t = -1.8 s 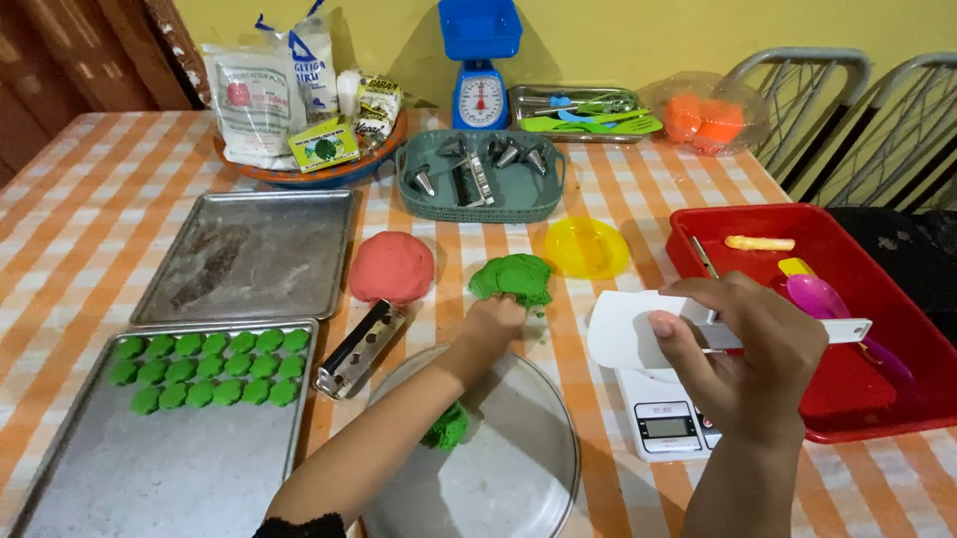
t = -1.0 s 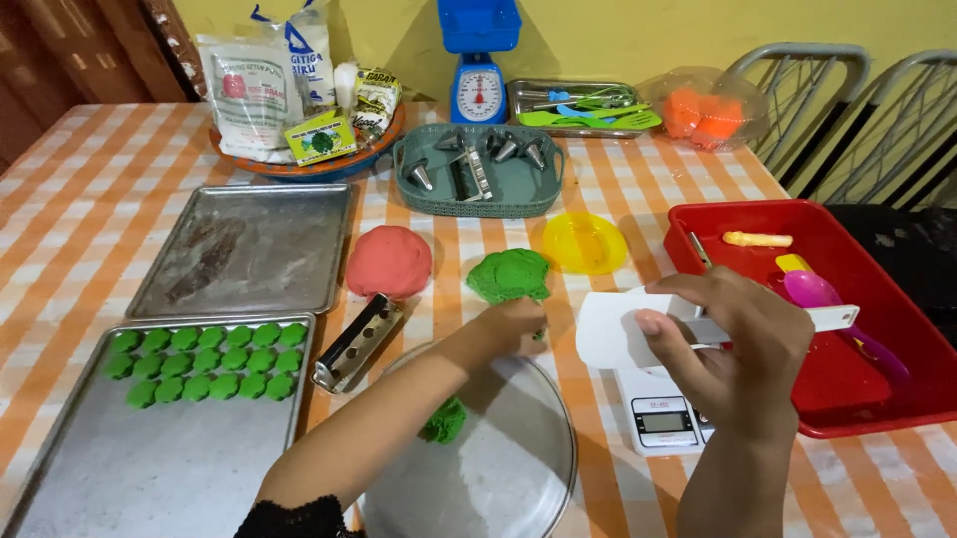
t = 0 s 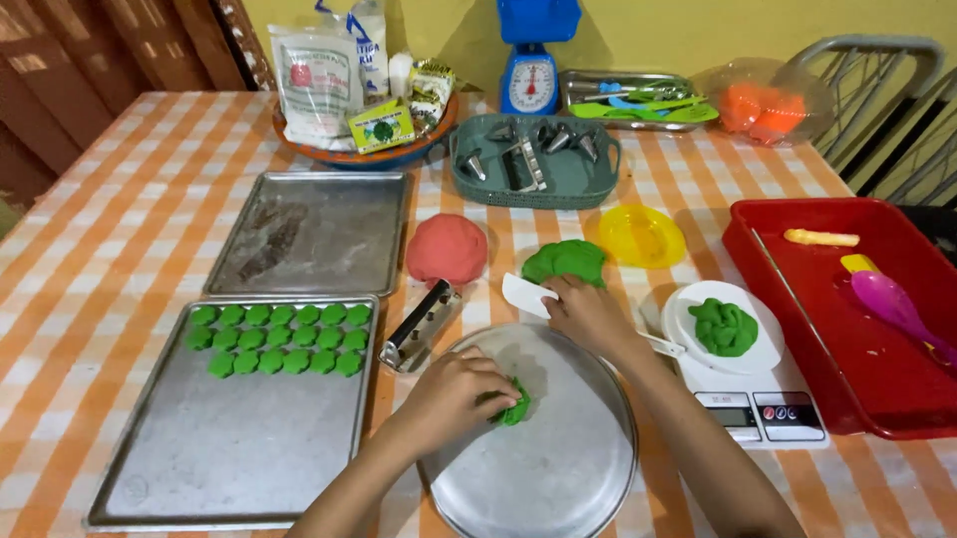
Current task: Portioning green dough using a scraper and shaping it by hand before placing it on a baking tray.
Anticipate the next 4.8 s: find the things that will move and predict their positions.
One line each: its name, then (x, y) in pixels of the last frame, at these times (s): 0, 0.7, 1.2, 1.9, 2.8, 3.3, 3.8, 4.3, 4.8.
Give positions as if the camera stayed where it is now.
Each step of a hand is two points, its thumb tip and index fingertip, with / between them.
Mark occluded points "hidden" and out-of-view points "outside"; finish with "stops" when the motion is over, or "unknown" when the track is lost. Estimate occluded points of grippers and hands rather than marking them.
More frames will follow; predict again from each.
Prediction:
white spatula scraper: (547, 303) (568, 324) stops
small piece of green dough: (513, 402) (505, 405) (546, 400) (753, 312) hidden hidden hidden hidden hidden
large lump of green dough: (724, 326) (724, 326) (724, 326) (724, 326) (714, 310) (683, 312) (507, 325) (520, 341) (664, 385)
left hand: (513, 402)/(513, 401) (504, 421)/(475, 376) (527, 422)/(506, 368) (524, 406)/(520, 386) (523, 406)/(524, 397) (545, 425)/(540, 340) (494, 290)/(518, 310) (484, 348)/(510, 309) (619, 452)/(590, 378)
right hand: (549, 301)/(543, 289) (507, 407)/(500, 386) (551, 415)/(547, 381) (774, 301)/(766, 300) (687, 307)/(728, 300) (663, 281)/(672, 287) (525, 428)/(518, 298) (559, 410)/(545, 304) (786, 366)/(669, 354)

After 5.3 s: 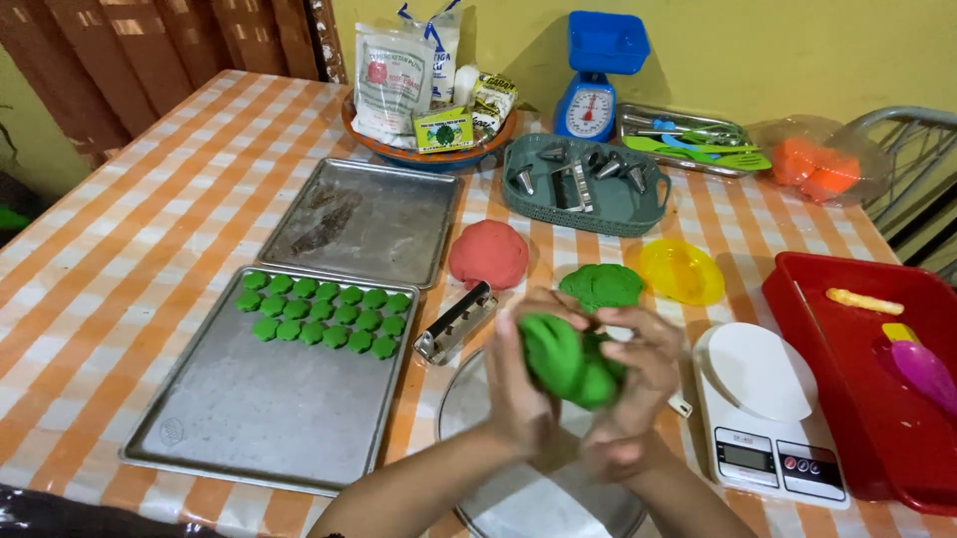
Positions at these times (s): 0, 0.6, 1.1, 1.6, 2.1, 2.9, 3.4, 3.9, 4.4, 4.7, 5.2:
large lump of green dough: (571, 360) (640, 401) (673, 410) (568, 347) (478, 321) (471, 301) (532, 319) (641, 371) (615, 358) (598, 360) (618, 390)
left hand: (502, 337)/(578, 337) (622, 461)/(620, 375) (603, 386)/(631, 332) (538, 256)/(554, 266) (403, 218)/(431, 272) (398, 214)/(424, 259) (472, 233)/(495, 260) (612, 435)/(646, 419) (643, 411)/(584, 291) (604, 349)/(593, 321) (591, 384)/(578, 283)
right hand: (633, 455)/(604, 351) (655, 446)/(670, 377) (798, 460)/(707, 436) (670, 365)/(620, 317) (551, 416)/(550, 406) (613, 289)/(612, 288) (588, 295)/(558, 272) (765, 331)/(677, 335) (825, 383)/(727, 327) (698, 351)/(653, 298) (615, 385)/(583, 331)

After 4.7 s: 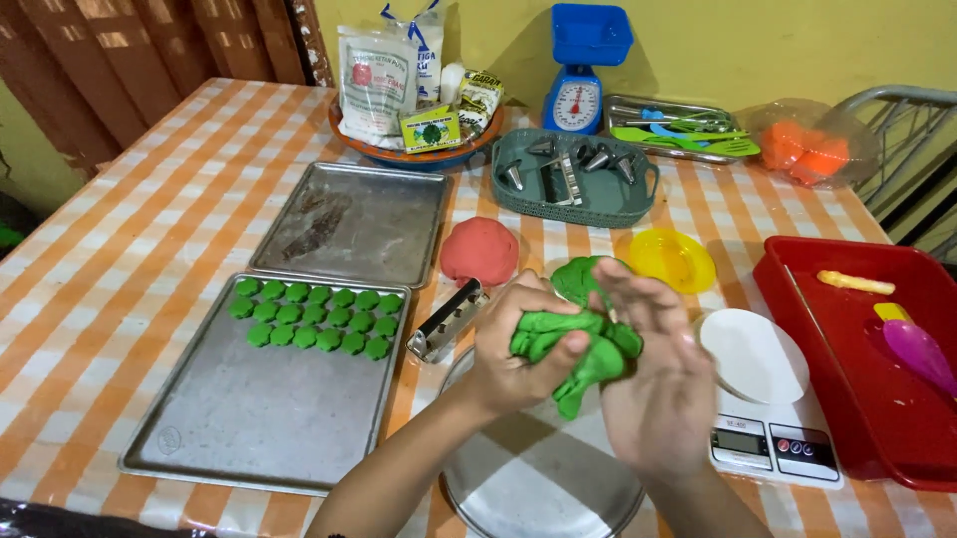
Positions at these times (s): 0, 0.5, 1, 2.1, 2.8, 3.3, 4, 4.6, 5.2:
large lump of green dough: (579, 353) (598, 382) (679, 389) (594, 310) (591, 318) (598, 363) (593, 356) (533, 376) (554, 425)
left hand: (584, 341)/(574, 314) (570, 377)/(556, 277) (670, 490)/(639, 361) (585, 410)/(598, 287) (614, 357)/(554, 330) (614, 362)/(582, 336) (609, 380)/(542, 377) (543, 380)/(499, 378) (471, 376)/(493, 355)
right hand: (675, 340)/(631, 290) (596, 377)/(565, 325) (731, 351)/(709, 351) (564, 362)/(606, 258) (700, 320)/(606, 286) (637, 326)/(604, 346) (646, 342)/(605, 313) (538, 337)/(561, 359) (507, 353)/(509, 348)

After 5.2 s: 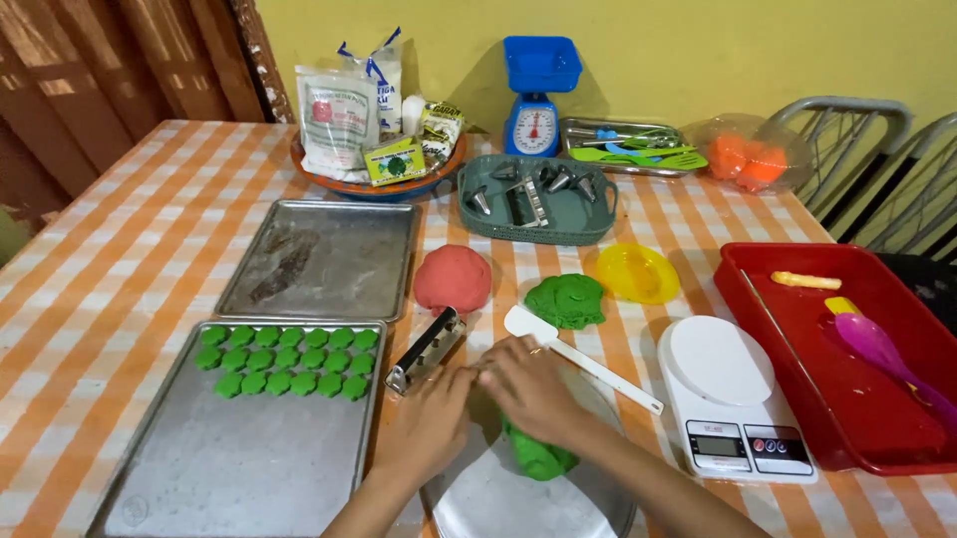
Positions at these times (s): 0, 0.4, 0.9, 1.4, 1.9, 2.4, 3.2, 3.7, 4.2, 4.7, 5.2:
large lump of green dough: (538, 445) (524, 454) (526, 455) (539, 445) (530, 450) (519, 414) (541, 451) (530, 452) (522, 457) (519, 437) (518, 442)
left hand: (452, 403)/(472, 380) (451, 382)/(461, 358) (463, 389)/(465, 362) (545, 455)/(517, 388) (549, 494)/(523, 408) (522, 427)/(508, 386) (542, 459)/(507, 467) (526, 434)/(505, 453) (506, 416)/(507, 439) (528, 427)/(503, 442) (531, 445)/(499, 451)
right hand: (486, 377)/(488, 372) (447, 415)/(447, 378) (456, 413)/(455, 384) (552, 347)/(537, 352) (540, 358)/(521, 363) (556, 377)/(539, 381) (519, 407)/(529, 414) (525, 407)/(522, 389) (531, 407)/(542, 432) (543, 389)/(531, 424) (531, 401)/(547, 430)

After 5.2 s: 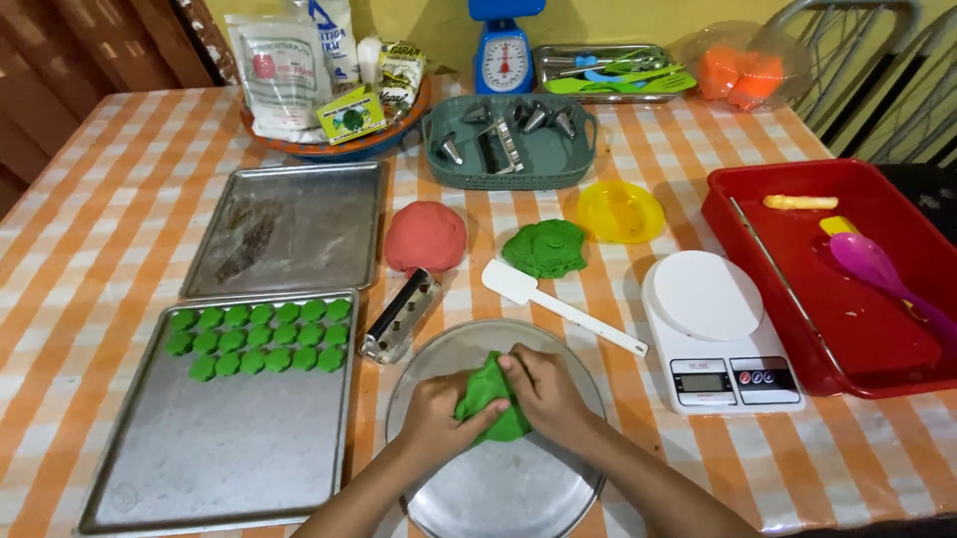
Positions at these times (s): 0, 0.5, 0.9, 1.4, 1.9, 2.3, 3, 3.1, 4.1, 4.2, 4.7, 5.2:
large lump of green dough: (493, 400) (486, 406) (487, 410) (489, 406) (506, 382) (498, 370) (491, 399) (490, 397) (490, 413) (488, 420) (485, 449) (493, 390)
round metal tray: (496, 432) (496, 432) (496, 432) (496, 432) (496, 432) (496, 432) (496, 432) (496, 432) (496, 432) (496, 432) (496, 432) (489, 404)
left hand: (506, 403)/(475, 411) (503, 415)/(479, 407) (504, 419)/(468, 418) (503, 411)/(470, 414) (505, 414)/(496, 390) (485, 397)/(480, 421) (487, 378)/(491, 363) (485, 374)/(483, 355) (479, 380)/(479, 365) (478, 381)/(479, 372) (441, 503)/(466, 373) (460, 503)/(455, 358)
right hand: (503, 360)/(523, 386) (497, 370)/(513, 391) (498, 373)/(510, 394) (499, 367)/(512, 388) (530, 345)/(536, 369) (519, 351)/(519, 354) (483, 384)/(480, 341) (484, 383)/(478, 341) (496, 380)/(492, 367) (497, 383)/(494, 373) (491, 399)/(481, 384) (477, 372)/(475, 344)

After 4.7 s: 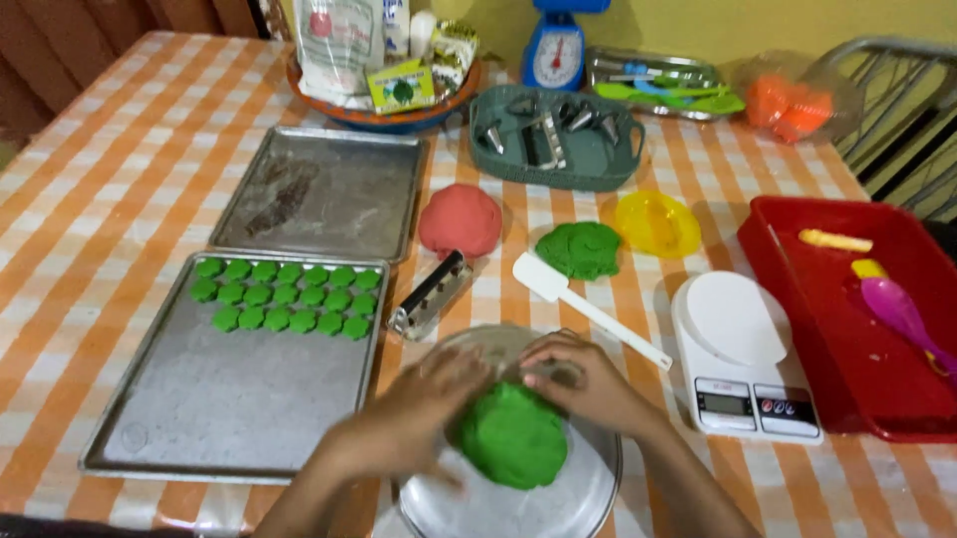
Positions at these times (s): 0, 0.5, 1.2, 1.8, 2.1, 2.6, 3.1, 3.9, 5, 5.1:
large lump of green dough: (511, 435) (523, 378) (507, 383) (457, 328) stops
round metal tray: (508, 441) (516, 391) stops
left hand: (467, 481)/(507, 356) (480, 485)/(489, 341) (503, 389)/(505, 364) (447, 334)/(445, 312) (443, 333)/(441, 309) (445, 337)/(444, 313) (440, 321)/(446, 310) (441, 319)/(436, 311) stops
right hand: (524, 386)/(514, 370) (508, 358)/(507, 330) (568, 270)/(579, 239) (642, 232)/(649, 225) (649, 225)/(641, 209) (551, 403)/(523, 355) (553, 401)/(527, 344) (530, 389)/(517, 331) (508, 486)/(488, 414) (529, 479)/(515, 408)

